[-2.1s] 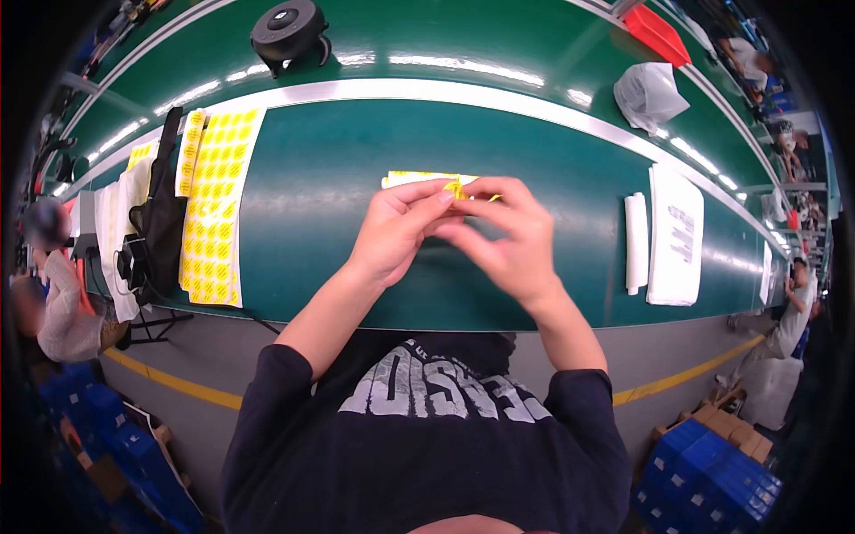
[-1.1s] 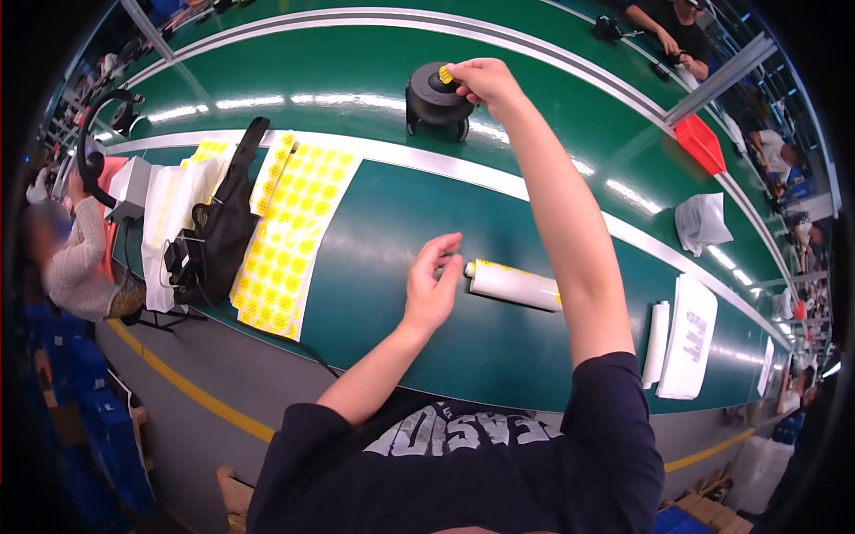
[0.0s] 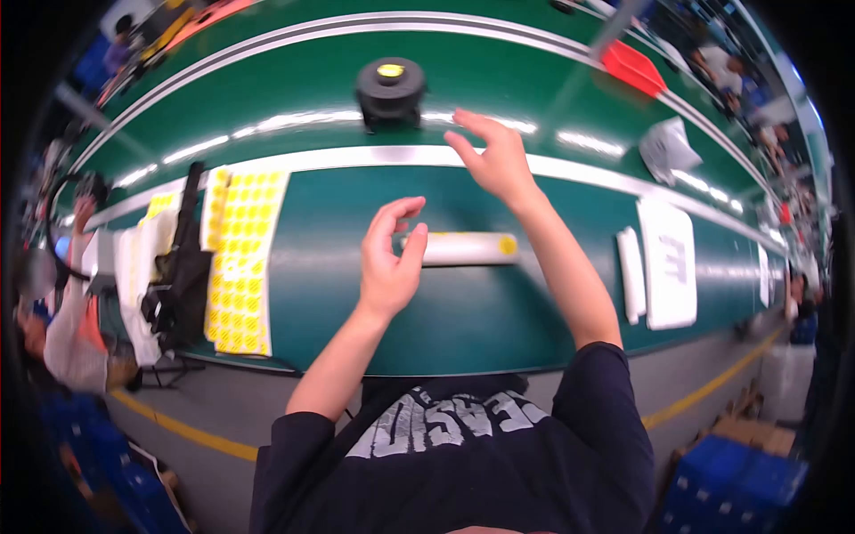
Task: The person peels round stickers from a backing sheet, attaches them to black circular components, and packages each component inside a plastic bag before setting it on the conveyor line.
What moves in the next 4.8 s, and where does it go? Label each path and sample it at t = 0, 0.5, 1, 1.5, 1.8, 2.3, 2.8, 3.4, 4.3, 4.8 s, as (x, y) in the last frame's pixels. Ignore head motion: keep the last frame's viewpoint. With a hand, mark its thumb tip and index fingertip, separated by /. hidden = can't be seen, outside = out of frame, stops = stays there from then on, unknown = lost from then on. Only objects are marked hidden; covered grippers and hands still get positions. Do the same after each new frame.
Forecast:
round yellow sticker: (390, 71) (390, 71) (390, 71) (390, 71) (390, 71) (390, 71) (390, 71) (467, 90) (598, 150) (585, 106)
black circular component: (390, 91) (390, 91) (390, 91) (390, 91) (390, 91) (390, 91) (390, 91) (390, 91) (581, 150) (564, 122)
translucent plastic bag: (668, 262) (684, 279) (679, 279) (701, 288) (707, 334) (621, 289) (508, 127) (514, 88) (594, 149) (569, 118)
left hand: (420, 228)/(420, 204) (666, 303)/(666, 297) (679, 287)/(675, 281) (706, 278)/(713, 272) (712, 337)/(747, 336) (622, 185)/(635, 197) (473, 75)/(476, 77) (471, 95)/(469, 101) (537, 123)/(565, 127) (515, 157)/(509, 150)
right hand: (447, 138)/(452, 118) (590, 334)/(588, 323) (648, 345)/(648, 338) (699, 295)/(698, 287) (726, 352)/(720, 328) (677, 237)/(666, 217) (552, 82)/(542, 82) (546, 112)/(541, 116) (585, 138)/(577, 117) (575, 124)/(560, 113)

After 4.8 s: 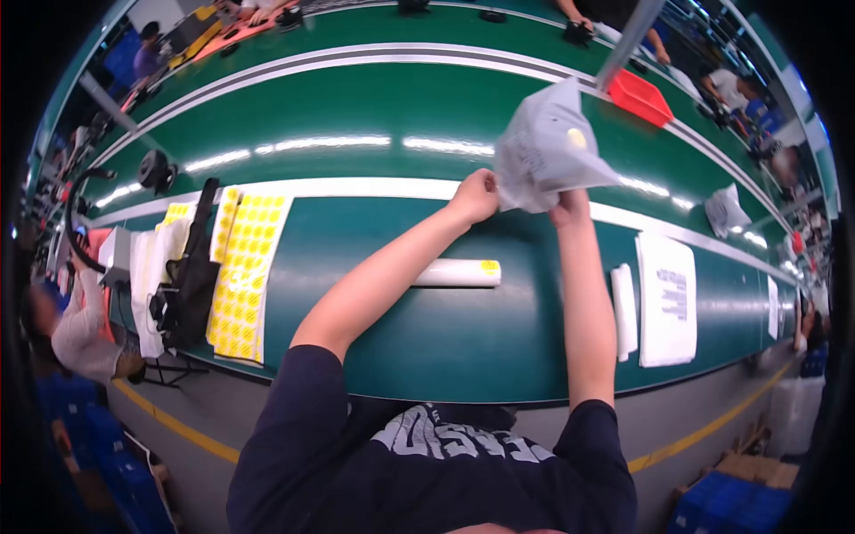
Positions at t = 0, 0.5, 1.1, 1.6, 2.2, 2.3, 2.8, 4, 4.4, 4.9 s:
rolled sticker backing sheet: (454, 274) (454, 274) (448, 257) (452, 263) (451, 263) (452, 264) (454, 260) (440, 282) (441, 293) (455, 299)
black circular component: (545, 154) (538, 139) (556, 148) (662, 184) stops
translucent plastic bag: (550, 150) (538, 134) (559, 144) (666, 181) stops
left hand: (503, 191)/(499, 183) (405, 225)/(403, 214) (392, 255)/(386, 244) (405, 257)/(397, 241) (406, 265)/(393, 242) (407, 268)/(397, 245) (417, 281)/(404, 245) (420, 278)/(445, 264) (423, 308)/(448, 273) (412, 315)/(437, 275)
right hand: (563, 156)/(549, 146) (556, 147)/(551, 146) (569, 174)/(574, 168) (495, 261)/(497, 242) (497, 277)/(495, 239) (496, 276)/(495, 238) (498, 278)/(494, 241) (492, 275)/(501, 248) (477, 282)/(471, 269) (489, 272)/(471, 273)

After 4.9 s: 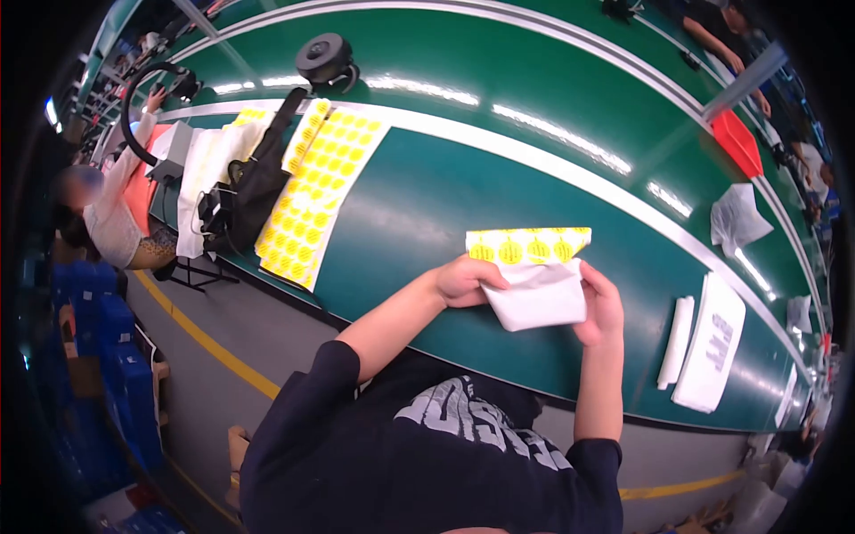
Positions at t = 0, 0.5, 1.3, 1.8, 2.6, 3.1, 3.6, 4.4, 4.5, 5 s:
round yellow sticker: (605, 263) (607, 268) (583, 253) (519, 246) (433, 75) (420, 49) (432, 49) (668, 139) stops
left hand: (503, 284)/(536, 250) (509, 267)/(511, 252) (505, 260)/(487, 241) (509, 240)/(525, 236) (428, 213)/(427, 192) (438, 220)/(438, 200) (443, 223)/(442, 202) (472, 213)/(472, 191) (539, 231)/(546, 216) (698, 387)/(699, 383)
right hand: (584, 263)/(566, 258) (615, 262)/(605, 256) (591, 251)/(588, 245) (536, 253)/(546, 229) (435, 71)/(444, 77) (427, 47)/(434, 51) (426, 72)/(440, 44) (591, 249)/(596, 225) (620, 301)/(626, 280) (622, 410)/(626, 396)

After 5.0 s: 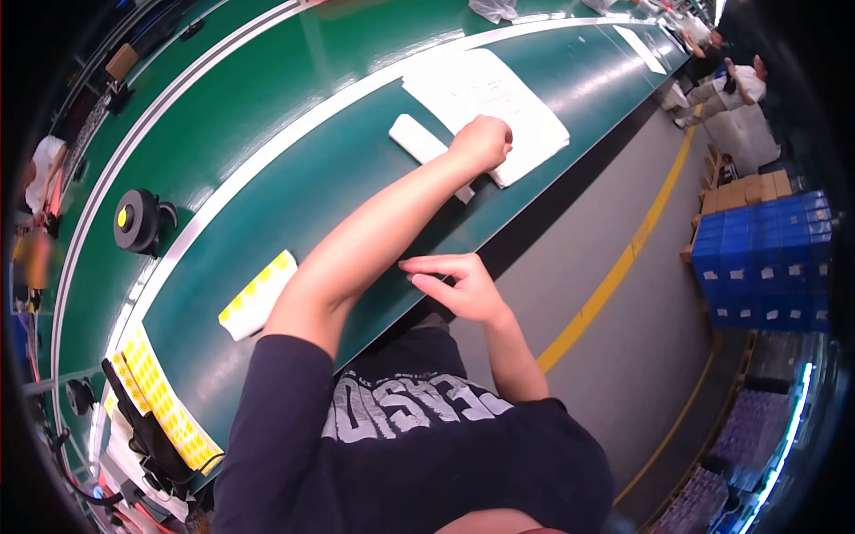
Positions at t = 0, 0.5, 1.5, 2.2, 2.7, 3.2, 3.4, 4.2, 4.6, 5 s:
black circular component: (142, 222) (142, 222) (142, 222) (142, 222) (142, 222) (142, 222) (142, 222) (270, 102) (280, 97) (291, 126)
translucent plastic bag: (489, 109) (492, 112) (497, 110) (493, 193) (302, 208) (235, 156) (243, 136) (257, 98) (272, 98) (289, 142)
left hand: (505, 152)/(504, 148) (503, 134)/(498, 132) (499, 96)/(493, 101) (437, 138)/(459, 41) (163, 189)/(178, 191) (170, 151)/(176, 145) (194, 134)/(196, 133) (222, 131)/(227, 132) (221, 127)/(227, 115) (223, 129)/(238, 113)
right hand: (421, 281)/(410, 267) (517, 206)/(510, 199) (523, 122)/(539, 100) (548, 165)/(534, 137) (401, 81)/(330, 86) (226, 85)/(226, 90) (227, 80)/(236, 80) (280, 85)/(287, 87) (284, 76)/(287, 79) (266, 78)/(275, 85)

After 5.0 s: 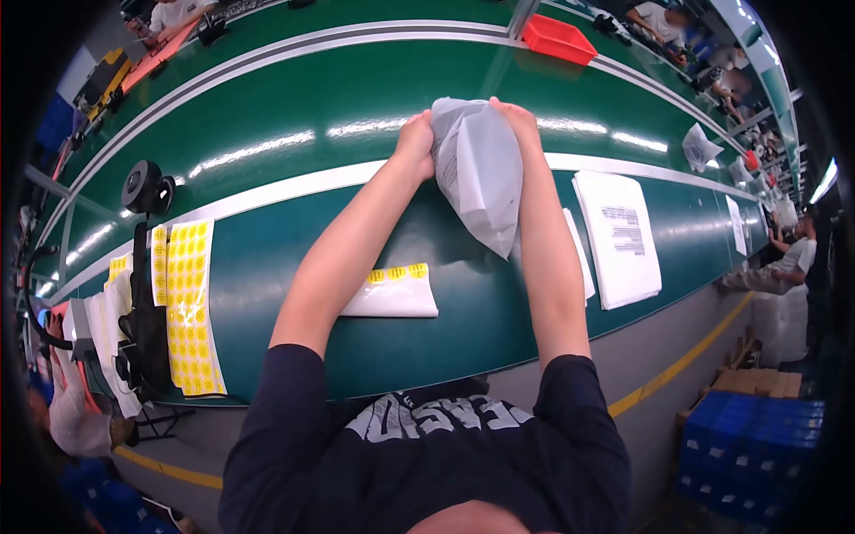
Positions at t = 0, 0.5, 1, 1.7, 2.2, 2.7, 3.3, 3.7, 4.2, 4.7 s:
rolled sticker backing sheet: (393, 292) (393, 292) (393, 292) (393, 292) (393, 292) (393, 292) (393, 292) (393, 292) (384, 272) (391, 261)
round yellow sticker: hidden hidden (503, 152) (461, 133) (445, 141) (466, 87) hidden hidden hidden hidden
black circular component: (474, 150) (502, 190) (465, 170) (455, 152) (444, 151) (459, 115) (476, 106) (466, 120) stops
translucent plastic bag: (477, 167) (501, 197) (463, 155) (454, 145) (444, 143) (461, 114) (475, 105) (464, 119) stops
left hand: (431, 112)/(452, 110) (464, 138)/(484, 144) (441, 134)/(468, 136) (387, 141)/(388, 149) (450, 176)/(412, 123) (438, 158)/(410, 115) (337, 257)/(332, 233) (330, 271)/(319, 263) (330, 283)/(323, 268) (343, 289)/(338, 267)
right hand: (489, 98)/(489, 108) (469, 114)/(458, 121) (475, 129)/(459, 128) (479, 144)/(464, 140) (470, 141)/(460, 140) (486, 124)/(476, 122) (505, 118)/(505, 118) (461, 182)/(459, 180) (426, 260)/(425, 235) (441, 258)/(441, 227)

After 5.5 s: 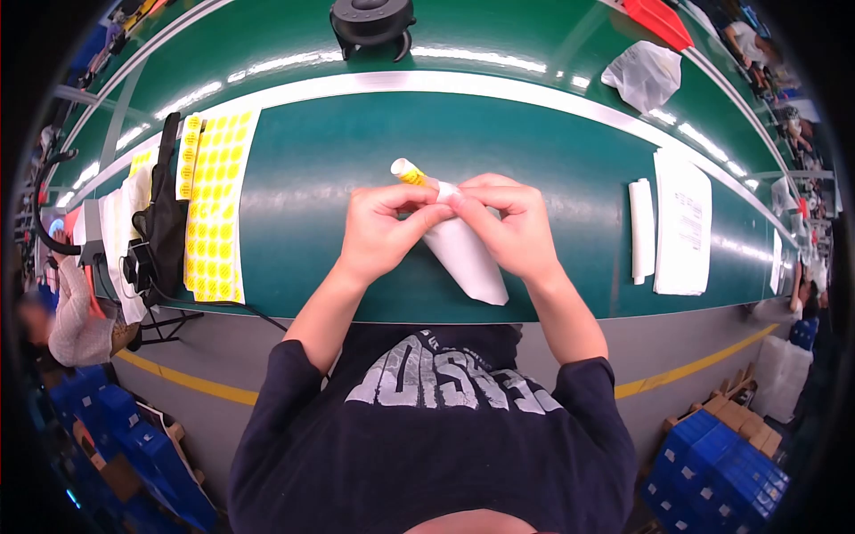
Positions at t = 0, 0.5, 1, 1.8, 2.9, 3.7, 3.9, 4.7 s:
rolled sticker backing sheet: (454, 236) (458, 208) (468, 200) stops
round yellow sticker: (446, 192) (472, 167) (449, 200) (469, 2) (518, 4) (579, 23) stops
translucent plastic bag: (683, 222) (683, 222) (683, 222) (683, 222) (683, 222) (689, 233) (684, 229) (693, 240)
left hand: (440, 207)/(439, 197) (404, 184)/(394, 168) (442, 199)/(453, 185) (396, 172)/(394, 147) (404, 170)/(406, 151) (672, 270)/(672, 265) (670, 267)/(669, 259) (697, 249)/(691, 241)
right hand: (455, 205)/(447, 197) (482, 173)/(479, 168) (469, 205)/(471, 187) outside/(473, 3) (507, 23)/(521, 4) (595, 312)/(591, 296) (610, 320)/(607, 308) (688, 284)/(695, 281)

